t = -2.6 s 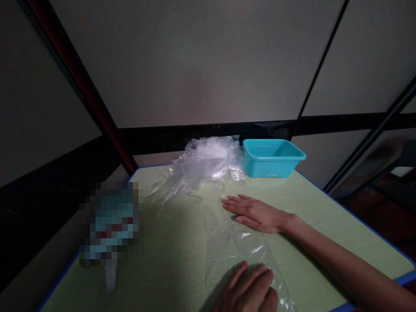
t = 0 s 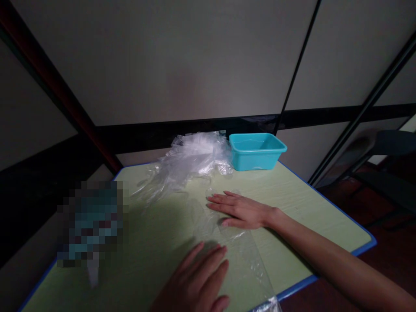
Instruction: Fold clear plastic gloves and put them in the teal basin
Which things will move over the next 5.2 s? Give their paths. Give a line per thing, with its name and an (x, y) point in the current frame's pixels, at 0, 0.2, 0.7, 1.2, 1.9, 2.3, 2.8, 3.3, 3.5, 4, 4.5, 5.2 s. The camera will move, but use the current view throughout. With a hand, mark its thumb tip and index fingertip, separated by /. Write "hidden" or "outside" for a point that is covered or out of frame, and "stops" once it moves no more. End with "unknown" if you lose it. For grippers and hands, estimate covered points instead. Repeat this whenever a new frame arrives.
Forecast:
clear plastic glove: (229, 243) (228, 245) (228, 249) (229, 252) (223, 249) (224, 249) (222, 246) (221, 242) (220, 242) (223, 239) (225, 241) (224, 250)
right hand: (222, 228)/(207, 206) (222, 224)/(206, 206) (222, 222)/(207, 205) (222, 223)/(207, 206) outside/(238, 291) outside/(240, 288) (269, 278)/(242, 253) (263, 284)/(240, 275) (257, 274)/(237, 268) (243, 233)/(230, 233) (250, 244)/(234, 241) (265, 290)/(242, 276)

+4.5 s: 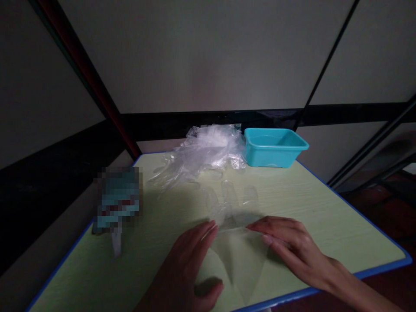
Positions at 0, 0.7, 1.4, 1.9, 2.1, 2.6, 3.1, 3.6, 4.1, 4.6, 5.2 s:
clear plastic glove: (237, 232) (235, 241) (234, 245) (234, 245) (234, 245) (233, 243) (234, 237) (230, 212) stops
left hand: (206, 278)/(218, 230) (204, 252)/(213, 251) (205, 267)/(215, 268) (205, 263)/(219, 253) (204, 262)/(219, 256) (204, 264)/(218, 259) (205, 253)/(216, 253) (207, 231)/(211, 240) (209, 225)/(203, 215) (210, 226)/(202, 209) (209, 224)/(198, 209)
right hand: (264, 239)/(247, 234) (278, 287)/(253, 269) (280, 284)/(256, 267) (272, 283)/(246, 252) (270, 278)/(248, 253) (270, 288)/(247, 261) (267, 251)/(244, 246) (247, 197)/(239, 211) (246, 202)/(239, 192) (247, 197)/(241, 188) (246, 198)/(240, 187)

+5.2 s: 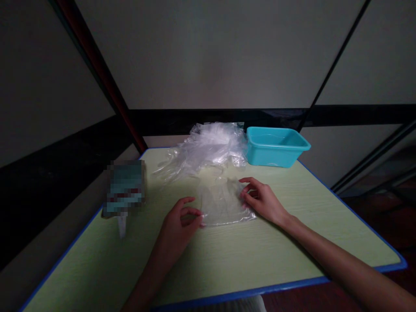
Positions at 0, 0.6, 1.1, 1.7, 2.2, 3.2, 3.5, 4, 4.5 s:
left hand: (205, 215)/(196, 201) (196, 199)/(197, 186) (207, 181)/(205, 176) (209, 181)/(208, 178) (209, 179)/(208, 178) (224, 204)/(218, 186) (221, 202)/(214, 183) (221, 205)/(215, 182) (218, 204)/(215, 183)
right hand: (243, 194)/(238, 184) (241, 185)/(237, 174) (240, 182)/(236, 174) (242, 181)/(239, 175) (244, 182)/(240, 174) (228, 204)/(229, 184) (240, 191)/(237, 172) (247, 181)/(246, 178) (240, 176)/(240, 180)

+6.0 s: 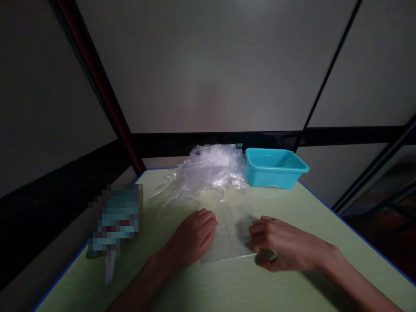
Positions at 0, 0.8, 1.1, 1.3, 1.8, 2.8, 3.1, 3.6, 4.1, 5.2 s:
clear plastic glove: (230, 234) (230, 231) (232, 220) (233, 212) (231, 226) (230, 235) (230, 236) (232, 242) stops
left hand: (214, 228)/(218, 232) (222, 263)/(222, 245) (219, 244)/(221, 243) (212, 219)/(211, 226) (212, 211)/(207, 217) (192, 204)/(190, 198) (195, 205)/(195, 202) (199, 207)/(201, 207) (227, 237)/(228, 217) (217, 245)/(219, 216)
right hand: (261, 261)/(263, 261) (262, 245)/(252, 247) (253, 213)/(254, 215) (255, 204)/(256, 204) (252, 205)/(251, 198) (252, 226)/(245, 210) (256, 230)/(244, 203) (252, 255)/(236, 207) (234, 241)/(232, 209) (235, 238)/(233, 208)

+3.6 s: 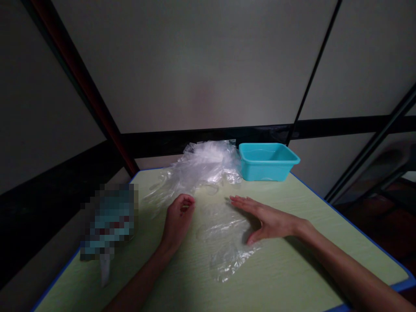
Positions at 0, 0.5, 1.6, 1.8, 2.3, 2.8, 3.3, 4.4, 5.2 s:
left hand: (193, 205)/(195, 204) (222, 231)/(222, 212) (212, 240)/(214, 212) (209, 237)/(208, 208) (207, 238)/(207, 205) (213, 262)/(223, 227) (205, 221)/(214, 221) (208, 223)/(215, 224) (196, 217)/(196, 218)
right hand: (247, 247)/(230, 202) (229, 235)/(226, 204) (229, 232)/(228, 204) (230, 230)/(228, 202) (233, 227)/(231, 200) (236, 247)/(226, 210) (267, 242)/(262, 242) (270, 248)/(255, 243) (256, 233)/(244, 231)

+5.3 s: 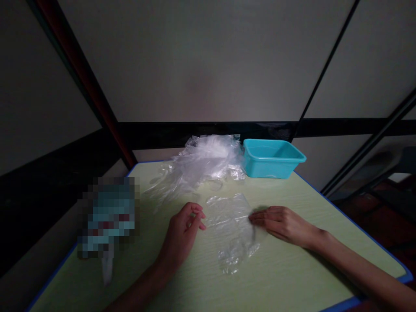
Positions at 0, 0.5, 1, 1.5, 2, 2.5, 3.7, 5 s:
clear plastic glove: (231, 231) (226, 213) (226, 209) (229, 211) (229, 217) (229, 214) (227, 214) (230, 216)
left hand: (202, 214)/(201, 215) (201, 215)/(200, 214) (201, 213)/(198, 212) (197, 210)/(194, 208) (206, 218)/(210, 206) (259, 260)/(253, 221) (266, 264)/(258, 224) (198, 222)/(194, 202)
right hand: (263, 229)/(250, 226) (248, 205)/(253, 211) (247, 198)/(244, 190) (249, 198)/(241, 189) (265, 211)/(256, 212) (265, 217)/(250, 218) (262, 219)/(249, 216) (261, 218)/(249, 213)

